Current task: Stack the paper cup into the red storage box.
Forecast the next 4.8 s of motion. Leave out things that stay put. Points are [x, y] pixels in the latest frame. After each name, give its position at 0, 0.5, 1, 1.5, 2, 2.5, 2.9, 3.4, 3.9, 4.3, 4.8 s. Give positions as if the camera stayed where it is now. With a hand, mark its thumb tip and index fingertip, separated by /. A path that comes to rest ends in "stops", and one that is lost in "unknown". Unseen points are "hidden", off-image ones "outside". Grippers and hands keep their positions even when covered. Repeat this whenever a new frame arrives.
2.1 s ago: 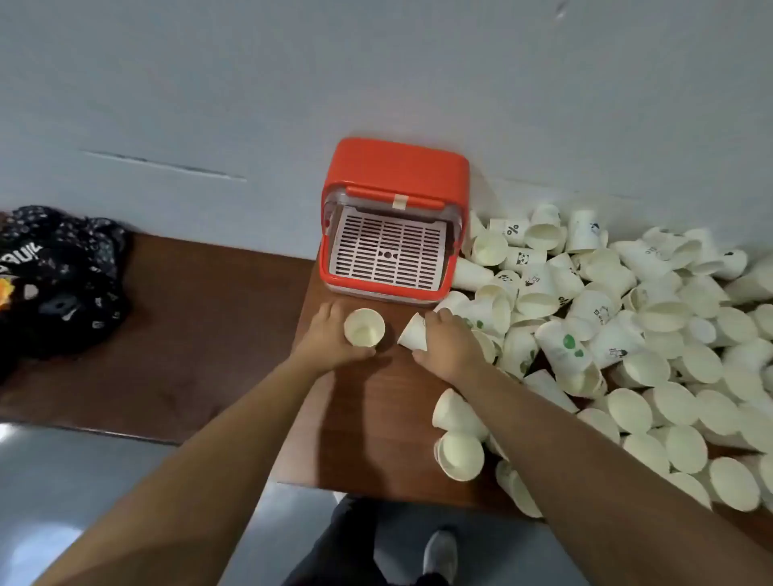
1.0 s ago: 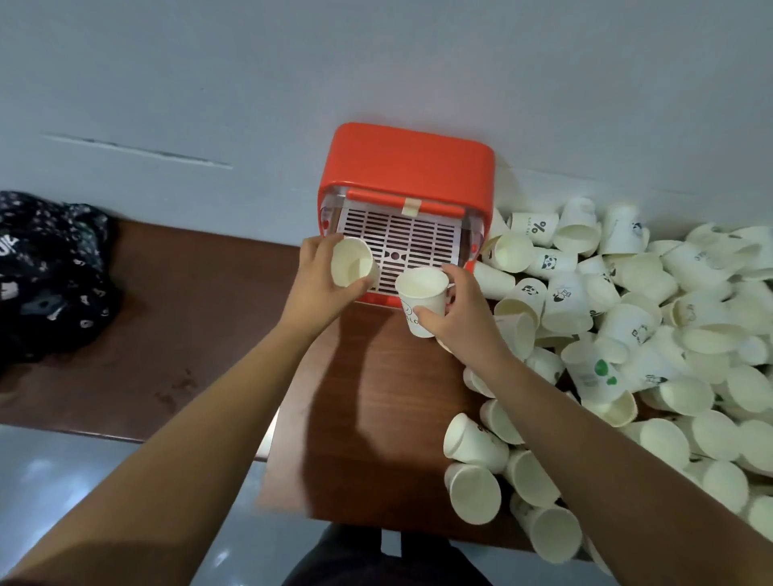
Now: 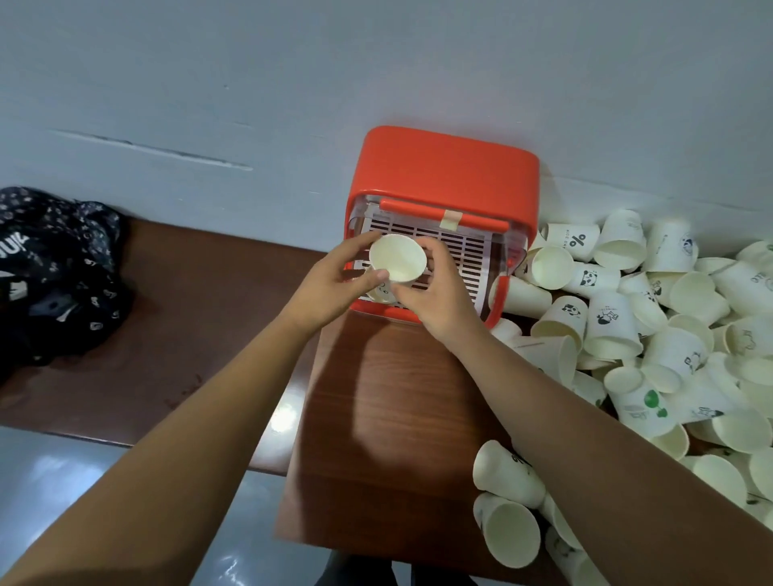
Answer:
white paper cup with dark print: [396, 262] [381, 282] [383, 283] [383, 283] [383, 283] [383, 283] [383, 283] hidden hidden hidden hidden
white paper cup with green print: [546, 359] [546, 359] [552, 360] [559, 360] [540, 340] [488, 329] [384, 286] [379, 277] [373, 280] hidden hidden
white paper cup with dark print: [611, 324] [611, 324] [611, 324] [611, 324] [614, 315] [616, 298] [518, 292] [473, 294] [407, 276] [378, 277] [380, 279]
left hand: [385, 270]/[382, 236] [372, 300]/[369, 261] [400, 348]/[398, 334] [553, 391]/[554, 326] [549, 368]/[541, 318] [508, 348]/[478, 301] [410, 306]/[367, 267] [399, 299]/[370, 254] [356, 294]/[352, 264] [367, 292]/[367, 261] [360, 292]/[353, 261]
right hand: [389, 285]/[409, 244] [387, 300]/[399, 264] [497, 358]/[516, 321] [610, 397]/[638, 365] [620, 326]/[651, 316] [615, 329]/[660, 294] [523, 328]/[551, 289] [466, 315]/[498, 278] [407, 300]/[435, 241] [376, 304]/[388, 250] [379, 305]/[411, 252]

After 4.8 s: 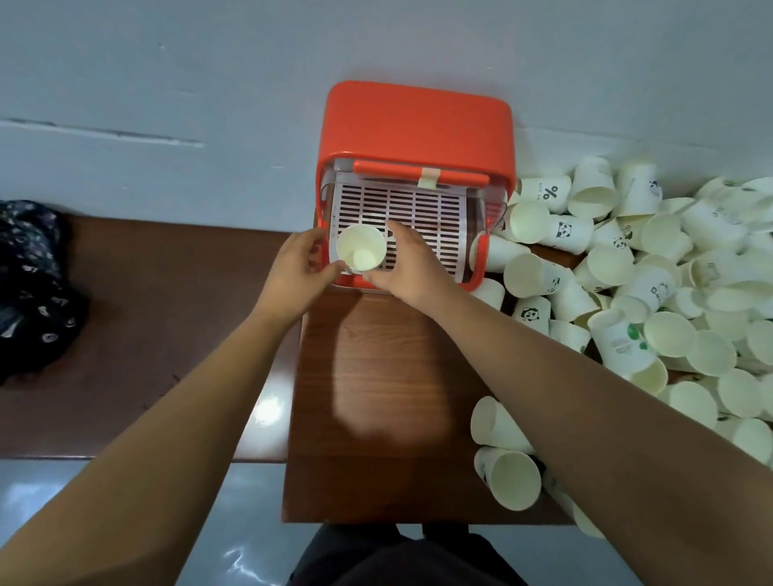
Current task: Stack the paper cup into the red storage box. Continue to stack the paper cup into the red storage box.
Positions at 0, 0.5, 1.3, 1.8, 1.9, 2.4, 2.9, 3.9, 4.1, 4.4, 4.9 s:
white paper cup: [508, 477] [508, 477] [518, 482] [494, 442] [475, 416] [338, 269] [365, 245] hidden hidden hidden hidden
white paper cup: [574, 507] [574, 507] [574, 498] [587, 441] [577, 410] [467, 283] [439, 240] [355, 247] stops
left hand: [342, 264]/[330, 232] [487, 405]/[486, 387] [517, 516]/[517, 454] [513, 485]/[487, 416] [501, 454]/[466, 386] [363, 295]/[311, 240] [377, 273]/[357, 222] [342, 261]/[338, 226] [342, 256]/[332, 225] [367, 330]/[365, 310] [524, 464]/[499, 385]
right hand: [363, 274]/[390, 217] [583, 408]/[602, 348] [590, 552]/[595, 494] [608, 491]/[620, 418] [597, 452]/[612, 389] [467, 308]/[499, 255] [433, 251]/[471, 211] [354, 263]/[365, 215] [356, 262]/[374, 210] [476, 320]/[486, 280] [571, 485]/[595, 420]

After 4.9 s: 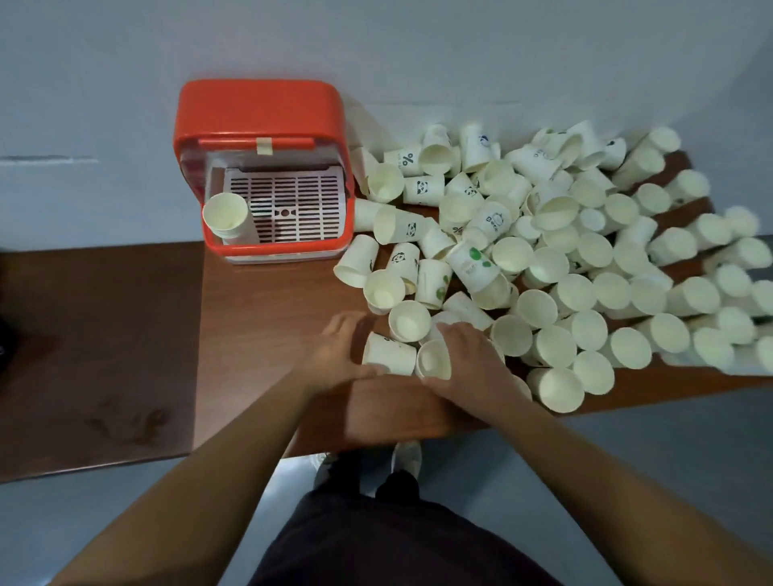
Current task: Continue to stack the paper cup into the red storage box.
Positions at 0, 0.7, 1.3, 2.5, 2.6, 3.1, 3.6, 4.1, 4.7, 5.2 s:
white paper cup: [389, 354] [372, 372] [231, 272] [213, 211] hidden hidden hidden hidden hidden hidden
white paper cup: [434, 359] [424, 364] [341, 266] [224, 196] [222, 206] [218, 211] [224, 210] stops
white paper cup: [355, 260] [355, 260] [355, 260] [355, 260] [355, 260] [355, 260] [355, 260] [361, 255] [311, 253] [179, 200]
white paper cup with panda print: [399, 225] [399, 225] [399, 225] [399, 225] [399, 225] [399, 225] [399, 225] [391, 225] [362, 210] [280, 201]
left hand: [386, 371]/[368, 315] [373, 394]/[358, 358] [241, 282]/[209, 286] [207, 230]/[211, 196] [191, 215]/[196, 195] [210, 222]/[204, 203] [329, 255]/[318, 257] [371, 263]/[347, 263] [320, 262]/[291, 236] [184, 206]/[146, 186]
right hand: [422, 378]/[441, 325] [431, 387]/[424, 339] [335, 290]/[344, 231] [216, 219]/[234, 175] [215, 229]/[230, 184] [228, 233]/[241, 203] [401, 238]/[414, 206] [404, 238]/[400, 209] [365, 226]/[369, 183] [275, 215]/[287, 170]

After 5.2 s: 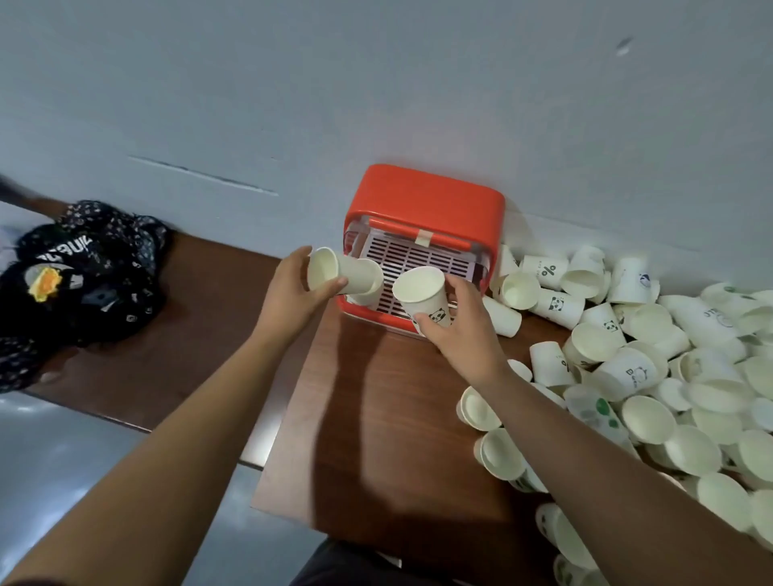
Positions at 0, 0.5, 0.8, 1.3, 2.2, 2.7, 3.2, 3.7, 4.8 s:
white paper cup: [339, 272] [363, 276] [362, 278] hidden hidden hidden hidden hidden hidden
white paper cup with panda print: [423, 296] [408, 280] [395, 273] [361, 255] [364, 276] [364, 276] [364, 276] [364, 276] hidden
white paper cup: [478, 408] [478, 408] [478, 408] [478, 408] [478, 408] [478, 408] [443, 378] [407, 355] [362, 279]
white paper cup with dark print: [501, 317] [501, 317] [501, 317] [501, 317] [501, 317] [501, 317] [488, 314] [485, 324] [404, 291]
left hand: [343, 280]/[318, 252] [372, 295]/[360, 255] [351, 288]/[345, 257] [346, 259]/[345, 235] [346, 295]/[342, 287] [468, 431]/[474, 371] [457, 402]/[449, 361] [420, 369]/[410, 335] [365, 295]/[350, 257]
right hand: [417, 313]/[441, 273] [399, 291]/[426, 259] [386, 284]/[412, 251] [355, 275]/[374, 242] [419, 312]/[430, 288] [503, 399]/[506, 369] [492, 338]/[501, 314] [491, 342]/[503, 321] [398, 299]/[422, 270]

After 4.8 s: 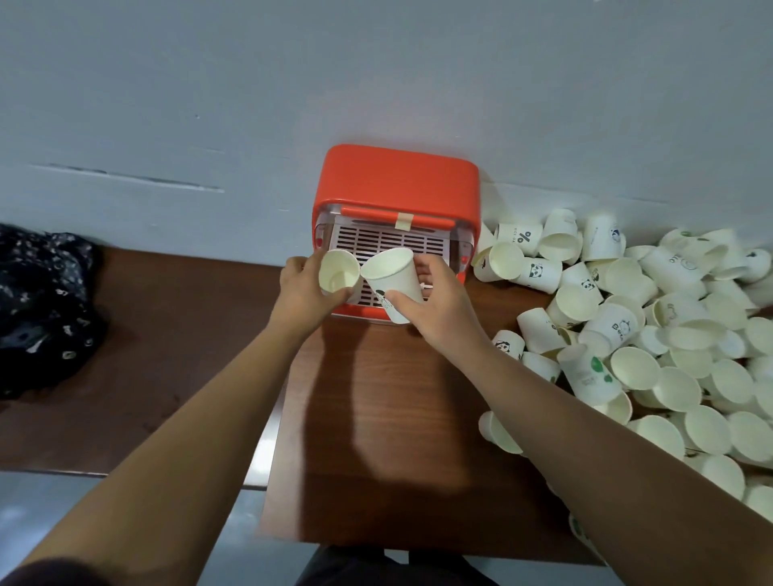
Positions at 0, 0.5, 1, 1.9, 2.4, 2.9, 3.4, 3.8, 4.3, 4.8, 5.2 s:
white paper cup with dark print: [394, 282] [345, 246] [340, 252] [348, 265] [348, 265] [348, 265] [348, 265] [348, 265] hidden hidden hidden
white paper cup with green print: [499, 430] [499, 430] [499, 430] [499, 430] [499, 430] [467, 412] [374, 377] [320, 257] [346, 265] hidden hidden
white paper cup with panda print: [507, 346] [507, 346] [507, 346] [507, 346] [507, 346] [499, 367] [453, 349] [419, 295] [399, 270] [344, 239] [343, 262]
left hand: [349, 292]/[325, 252] [327, 257]/[324, 228] [329, 268]/[322, 233] [349, 311]/[334, 289] [530, 466]/[507, 389] [496, 438]/[476, 393] [397, 391]/[371, 354] [340, 273]/[301, 237] [358, 284]/[338, 244] [319, 243]/[316, 220] [337, 275]/[330, 240]
right hand: [390, 292]/[410, 256] [344, 269]/[362, 231] [345, 274]/[356, 242] [461, 326]/[465, 302] [553, 387]/[544, 358] [524, 370]/[496, 340] [461, 371]/[452, 325] [417, 322]/[428, 271] [390, 291]/[413, 246] [336, 267]/[356, 222] [334, 283]/[355, 245]

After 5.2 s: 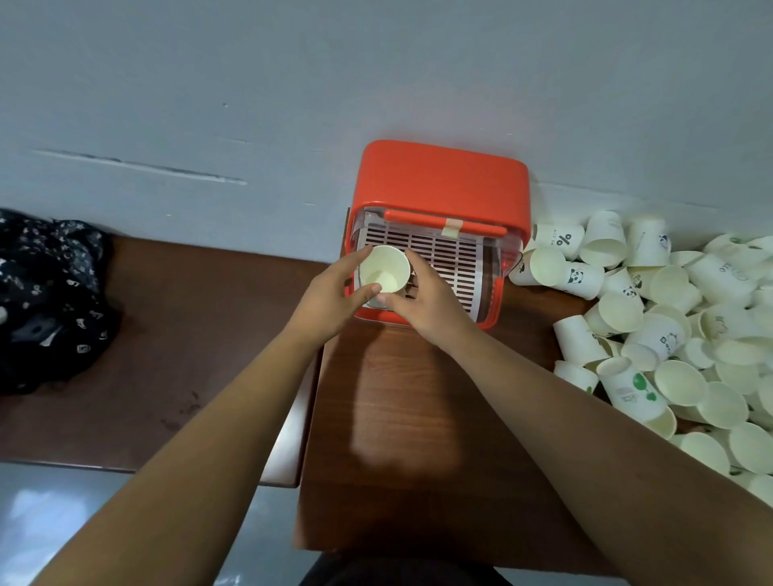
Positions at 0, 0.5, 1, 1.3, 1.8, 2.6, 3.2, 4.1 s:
white paper cup with green leaf print: [575, 376] [575, 376] [575, 376] [575, 376] [557, 387] [465, 316] [451, 298] [453, 304]
white paper cup with dark print: [579, 340] [579, 340] [579, 340] [579, 340] [569, 339] [534, 314] [486, 283] [466, 285]
left hand: [378, 284]/[370, 246] [374, 281]/[364, 248] [461, 368]/[457, 366] [579, 391]/[549, 375] [559, 396]/[542, 377] [467, 331]/[448, 305] [462, 317]/[450, 277] [456, 312]/[446, 271]
right hand: [376, 293]/[396, 251] [379, 290]/[398, 250] [556, 355]/[560, 327] [618, 365]/[620, 339] [580, 344]/[587, 327] [541, 313]/[541, 287] [489, 304]/[501, 263] [469, 309]/[475, 270]

